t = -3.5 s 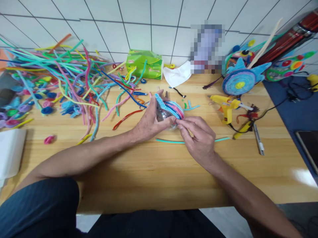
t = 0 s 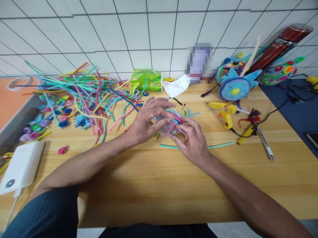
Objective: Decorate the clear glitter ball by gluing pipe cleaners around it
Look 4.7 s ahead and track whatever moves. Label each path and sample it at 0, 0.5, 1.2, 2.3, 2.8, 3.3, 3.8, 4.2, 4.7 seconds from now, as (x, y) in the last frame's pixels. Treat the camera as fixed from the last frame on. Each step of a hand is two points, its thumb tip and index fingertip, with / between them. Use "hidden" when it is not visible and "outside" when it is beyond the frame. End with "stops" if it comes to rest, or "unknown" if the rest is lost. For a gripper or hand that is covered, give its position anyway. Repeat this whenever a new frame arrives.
pink pipe cleaner: (170, 128) (171, 128) (179, 126) (177, 126) (188, 130) stops
left hand: (174, 121)/(172, 121) (172, 121)/(172, 123) (173, 134)/(176, 136) (173, 128)/(179, 125) (175, 126)/(178, 122) (173, 125)/(180, 121) (174, 126)/(180, 119) stops
right hand: (175, 135)/(175, 126) (174, 135)/(176, 126) (176, 135)/(175, 125) (176, 135)/(173, 126) (173, 168)/(176, 175) (172, 180)/(170, 185) (171, 146)/(172, 150) (169, 148)/(171, 153) (170, 149)/(169, 151)

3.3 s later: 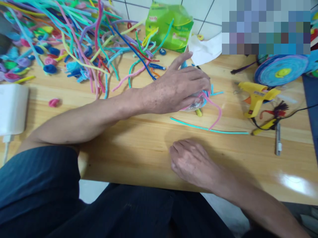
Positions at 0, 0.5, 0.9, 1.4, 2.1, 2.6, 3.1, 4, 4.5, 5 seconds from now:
pink pipe cleaner: (216, 106) (216, 105) (215, 104) (216, 105) (218, 106) (218, 106) (216, 105) (217, 106) (206, 103) (205, 103)
right hand: (177, 155)/(174, 159) (183, 122)/(182, 127) (181, 125)/(181, 130) (182, 125)/(179, 127) (180, 123)/(179, 126) (180, 123)/(179, 128) (196, 126)/(192, 127) (182, 128)/(178, 128) (209, 108)/(205, 100) (208, 105)/(198, 98)

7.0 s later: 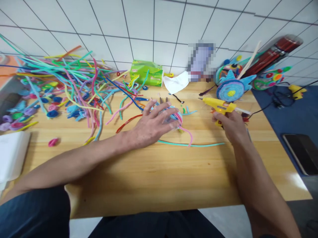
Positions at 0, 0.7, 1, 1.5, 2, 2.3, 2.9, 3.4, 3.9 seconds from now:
pink pipe cleaner: (187, 131) (180, 134) (182, 132) (184, 134) (180, 132) (181, 132) (175, 125) stops
yellow hot glue gun: (217, 113) (210, 133) (208, 133) (218, 114) (213, 110) (210, 110) stops
left hand: (166, 124)/(178, 124) (166, 128)/(175, 130) (167, 130)/(178, 130) (167, 127)/(174, 126) (167, 124)/(170, 122) (166, 124)/(171, 123) (166, 126)/(172, 124) stops

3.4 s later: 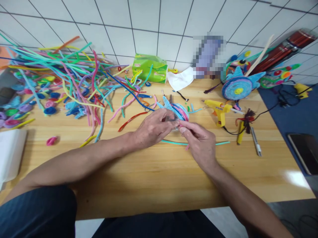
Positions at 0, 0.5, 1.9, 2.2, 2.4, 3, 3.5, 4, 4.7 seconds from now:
pink pipe cleaner: (181, 124) (183, 124) (192, 132) (190, 133) stops
yellow hot glue gun: (219, 108) (219, 108) (219, 108) (219, 108) (216, 108) (220, 130) (213, 130) stops
right hand: (180, 128)/(177, 123) (185, 126)/(184, 128) (210, 121)/(215, 127) (212, 117)/(219, 115) (208, 113)/(211, 114) (211, 137)/(210, 136) (208, 135)/(205, 129) stops

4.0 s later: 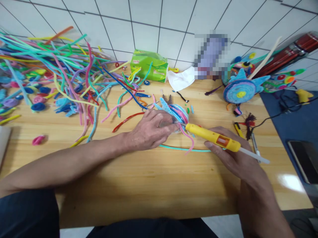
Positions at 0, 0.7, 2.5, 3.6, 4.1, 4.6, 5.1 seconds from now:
pink pipe cleaner: (188, 136) (188, 135) (191, 135) (184, 126) (189, 127) stops
yellow hot glue gun: (214, 137) (214, 137) (227, 113) stops

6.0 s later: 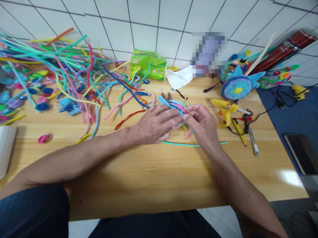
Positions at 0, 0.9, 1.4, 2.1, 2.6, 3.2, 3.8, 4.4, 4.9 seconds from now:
clear glitter ball with pipe cleaner decorations: (174, 114) (176, 114) (175, 113) (175, 114) (176, 115) (175, 114) (175, 114) (180, 118) (181, 126)
pink pipe cleaner: (189, 126) (189, 128) (187, 131) (186, 129) (185, 130) (186, 132) (185, 124) (193, 125) (192, 127)
left hand: (170, 127)/(181, 119) (171, 127)/(183, 118) (171, 126)/(183, 117) (174, 124)/(180, 115) (173, 124)/(180, 115) (173, 124)/(180, 115) (172, 119)/(182, 109) (179, 128)/(180, 109) (186, 139)/(184, 115)
right hand: (183, 116)/(184, 112) (187, 118)/(186, 116) (184, 116)/(186, 114) (183, 116)/(186, 114) (184, 119)/(186, 117) (187, 120)/(184, 121) (186, 123)/(182, 114) (192, 125)/(186, 119) (193, 127)/(189, 123)

